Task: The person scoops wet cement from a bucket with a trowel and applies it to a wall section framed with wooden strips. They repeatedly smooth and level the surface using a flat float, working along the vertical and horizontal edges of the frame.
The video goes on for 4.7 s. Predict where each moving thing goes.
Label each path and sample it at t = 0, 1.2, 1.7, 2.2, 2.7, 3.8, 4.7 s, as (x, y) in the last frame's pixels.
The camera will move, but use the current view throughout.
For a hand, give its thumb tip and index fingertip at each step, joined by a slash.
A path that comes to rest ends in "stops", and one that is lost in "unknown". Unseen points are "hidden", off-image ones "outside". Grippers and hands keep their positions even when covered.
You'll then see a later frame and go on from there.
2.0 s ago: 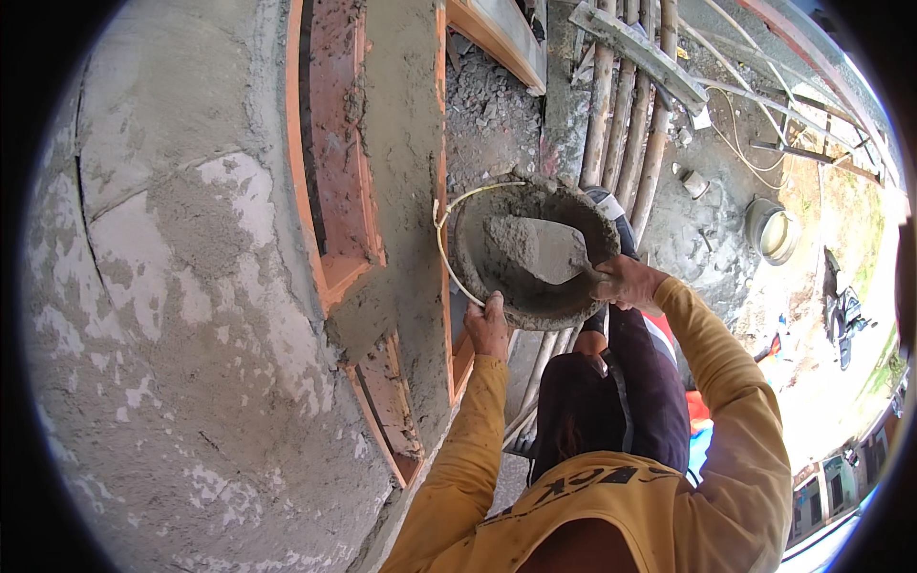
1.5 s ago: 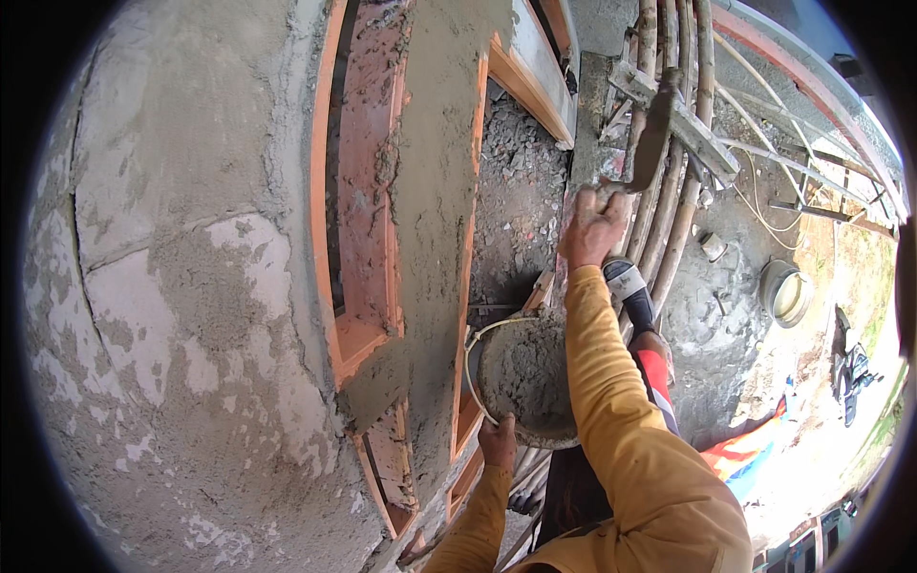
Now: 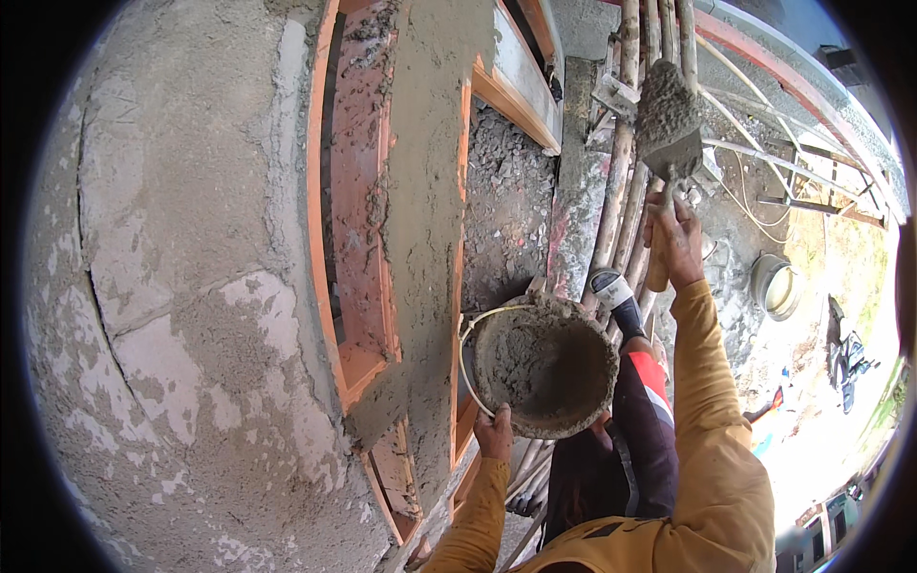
cement bucket with pale handle: (545, 367) (551, 369) (524, 379) (521, 392) (526, 402) (509, 456) (522, 423)
steel trowel with wooden handle: (669, 143) (470, 215) (636, 151) (492, 131) (472, 325) (532, 448) (551, 425)
left hand: (504, 405)/(497, 398) (517, 410)/(512, 407) (509, 422)/(501, 415) (507, 429)/(501, 422) (504, 432)/(500, 423) (477, 465)/(470, 464) (482, 440)/(481, 441)
right hand: (658, 209)/(648, 203) (467, 279)/(474, 277) (574, 191)/(582, 185) (485, 192)/(497, 190) (494, 386)/(496, 380) (561, 474)/(571, 459) (583, 460)/(595, 446)

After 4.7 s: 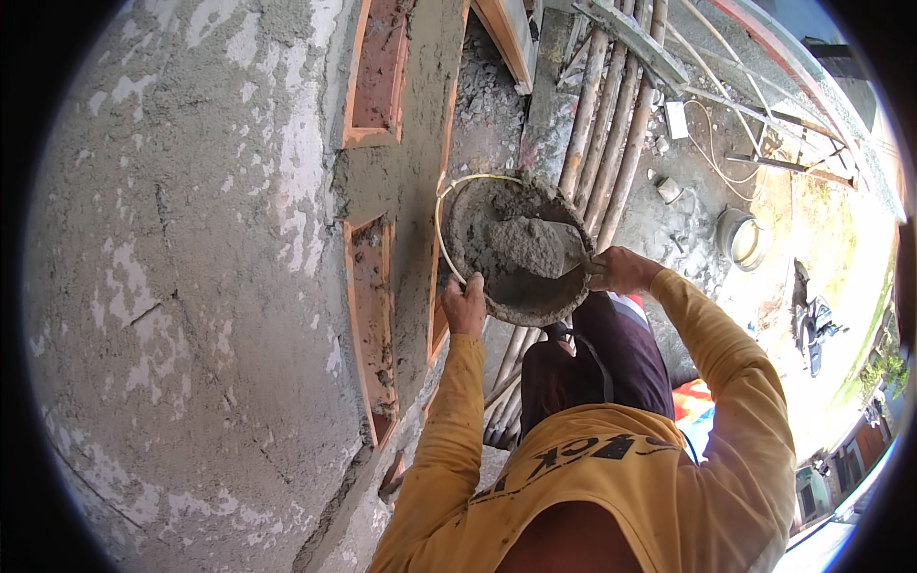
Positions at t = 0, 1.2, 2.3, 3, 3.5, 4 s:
cement bucket with pale handle: (519, 252) (516, 317) (498, 335) (521, 333) (521, 356) (499, 364)
steel trowel with wooden handle: (552, 249) (537, 287) (688, 145) (539, 296) (541, 327) (517, 367)
left hand: (476, 273)/(472, 282) (481, 336)/(475, 338) (462, 364)/(458, 360) (485, 354)/(480, 350) (496, 358)/(485, 359) (454, 377)/(448, 380)
right hand: (592, 286)/(601, 277) (571, 304)/(576, 301) (624, 161)/(632, 153) (561, 337)/(569, 325) (559, 361)/(567, 356) (548, 399)/(555, 386)

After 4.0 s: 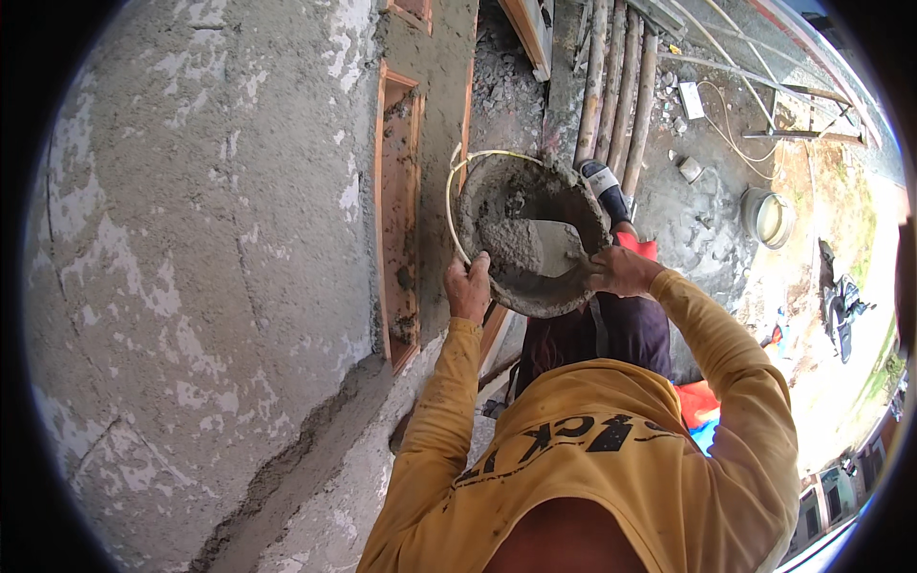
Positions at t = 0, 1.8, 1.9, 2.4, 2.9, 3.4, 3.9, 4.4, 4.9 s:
cement bucket with pale handle: (532, 236) (539, 242) (531, 240) (496, 282) (511, 281) (523, 273) (512, 275) (503, 264) (532, 270)
steel trowel with wooden handle: (552, 249) (544, 265) (546, 234) (576, 47) (473, 60) (498, 20) (545, 250) (533, 237) (596, 238)
left hand: (482, 252)/(475, 262) (490, 261)/(484, 268) (482, 264)/(480, 274) (476, 310)/(473, 311) (483, 315)/(481, 315) (484, 306)/(483, 306) (473, 297)/(471, 307) (466, 274)/(461, 279) (531, 266)/(521, 266)
right hand: (590, 283)/(595, 273) (588, 298)/(588, 299) (588, 281)/(584, 282) (518, 101)/(531, 97) (465, 100)/(467, 109) (505, 72)/(489, 76) (583, 274)/(589, 266) (578, 275)/(581, 262) (610, 270)/(613, 259)

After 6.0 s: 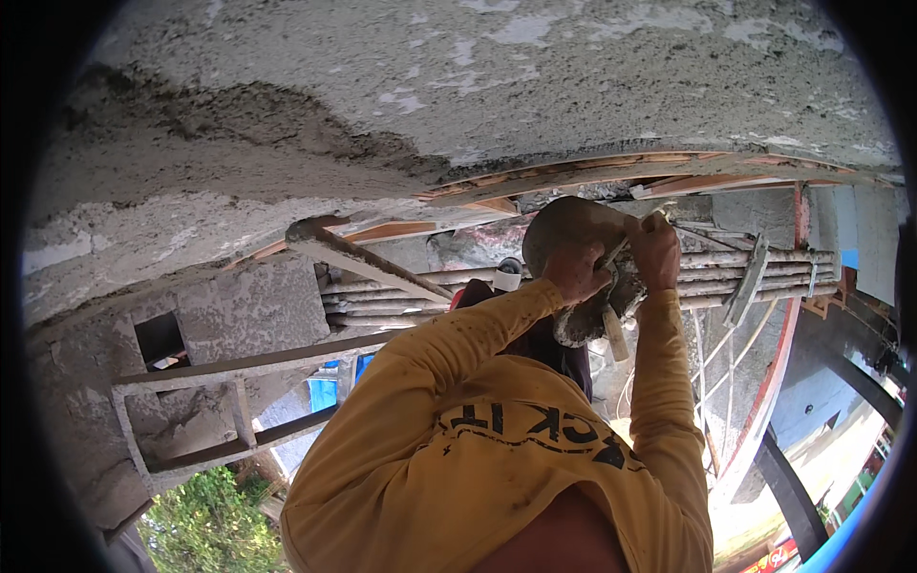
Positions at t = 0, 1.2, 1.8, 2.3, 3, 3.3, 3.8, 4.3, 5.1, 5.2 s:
cement bucket with pale handle: (580, 258) (605, 266) (604, 246) (610, 249) (587, 282) (597, 313) (547, 330) (464, 313) (464, 297) (461, 299)
steel trowel with wooden handle: (609, 315) (635, 274) (641, 257) (652, 265) (606, 296) (604, 325) (553, 345) (448, 345) (468, 313) (465, 313)
left hand: (607, 277)/(594, 261) (299, 289)/(277, 297) (247, 313)/(235, 329) (235, 286)/(225, 305) (346, 259)/(327, 250) (306, 223)/(258, 219) (339, 277)/(322, 236) (438, 329)/(458, 262) (443, 290)/(448, 256) (440, 290)/(443, 258)
right hand: (635, 216)/(644, 233) (682, 257)/(678, 256) (683, 248)/(686, 242) (683, 252)/(686, 251) (658, 297)/(648, 298) (640, 322)/(628, 321) (598, 351)/(588, 350) (475, 346)/(472, 335) (476, 355)/(503, 361) (461, 356)/(482, 360)

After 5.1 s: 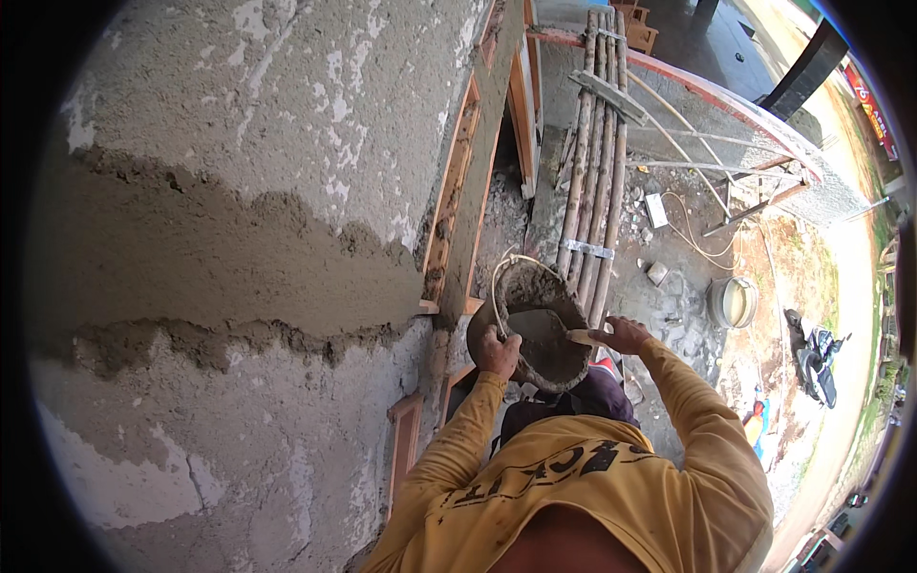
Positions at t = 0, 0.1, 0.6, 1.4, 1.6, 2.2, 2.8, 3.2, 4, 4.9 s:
cement bucket with pale handle: (533, 325) (534, 330) (534, 341) (541, 330) (548, 329) (521, 344) (504, 395) (505, 391) (543, 325) (510, 391)
steel trowel with wooden handle: (552, 332) (553, 340) (542, 338) (559, 334) (549, 373) (541, 343) (652, 235) (486, 322) (543, 354) (482, 291)
left hand: (518, 338)/(494, 328) (517, 342)/(494, 333) (504, 354)/(492, 358) (527, 336)/(514, 332) (522, 333)/(509, 335) (486, 361)/(479, 363) (472, 417)/(467, 413) (475, 411)/(465, 405) (509, 329)/(498, 334) (473, 406)/(462, 398)
right hand: (591, 336)/(609, 319) (590, 356)/(605, 343) (568, 361)/(577, 353) (581, 357)/(585, 355) (565, 402)/(568, 393) (571, 378)/(577, 377) (612, 254)/(614, 256) (501, 363)/(510, 359) (573, 375)/(570, 369) (482, 337)/(492, 335)

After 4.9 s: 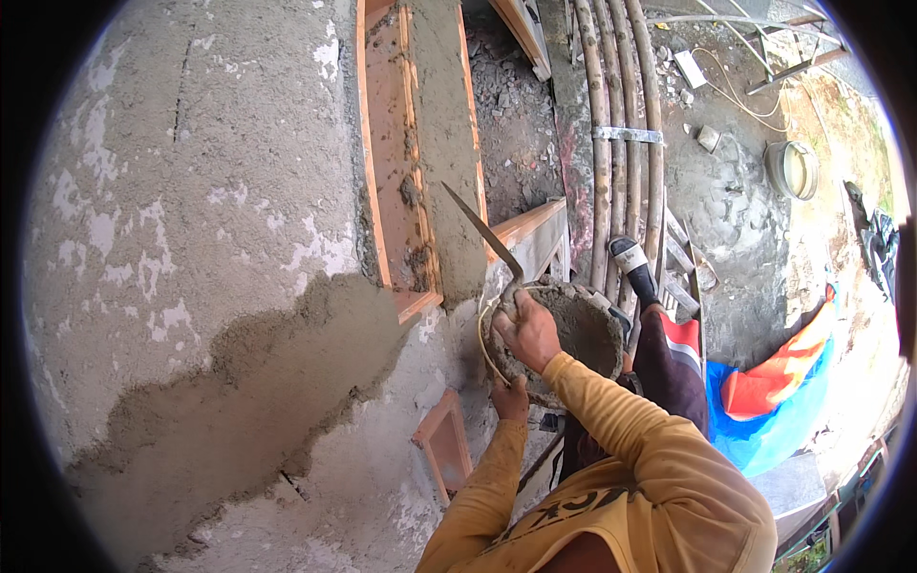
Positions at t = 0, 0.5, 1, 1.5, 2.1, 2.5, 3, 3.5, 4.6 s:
cement bucket with pale handle: (562, 344) (579, 305) (604, 289) (570, 289) (567, 335) (561, 337) (579, 326) (564, 322) (582, 281)
steel trowel with wooden handle: (491, 242) (590, 291) (621, 299) (598, 275) (459, 156) (463, 48) (472, 207) (463, 64) (591, 239)
left hand: (520, 373)/(507, 361) (540, 324)/(525, 325) (570, 302)/(555, 303) (517, 320)/(505, 314) (526, 375)/(515, 368) (534, 376)/(526, 371) (538, 368)/(534, 367) (535, 355)/(528, 353) (530, 297)/(518, 299)
right hand: (504, 310)/(519, 300) (616, 324)/(622, 317) (637, 342)/(639, 337) (636, 328)/(627, 318) (470, 205)/(484, 201) (469, 107)/(484, 106) (490, 248)/(483, 259) (499, 117)/(508, 115) (628, 297)/(628, 286)

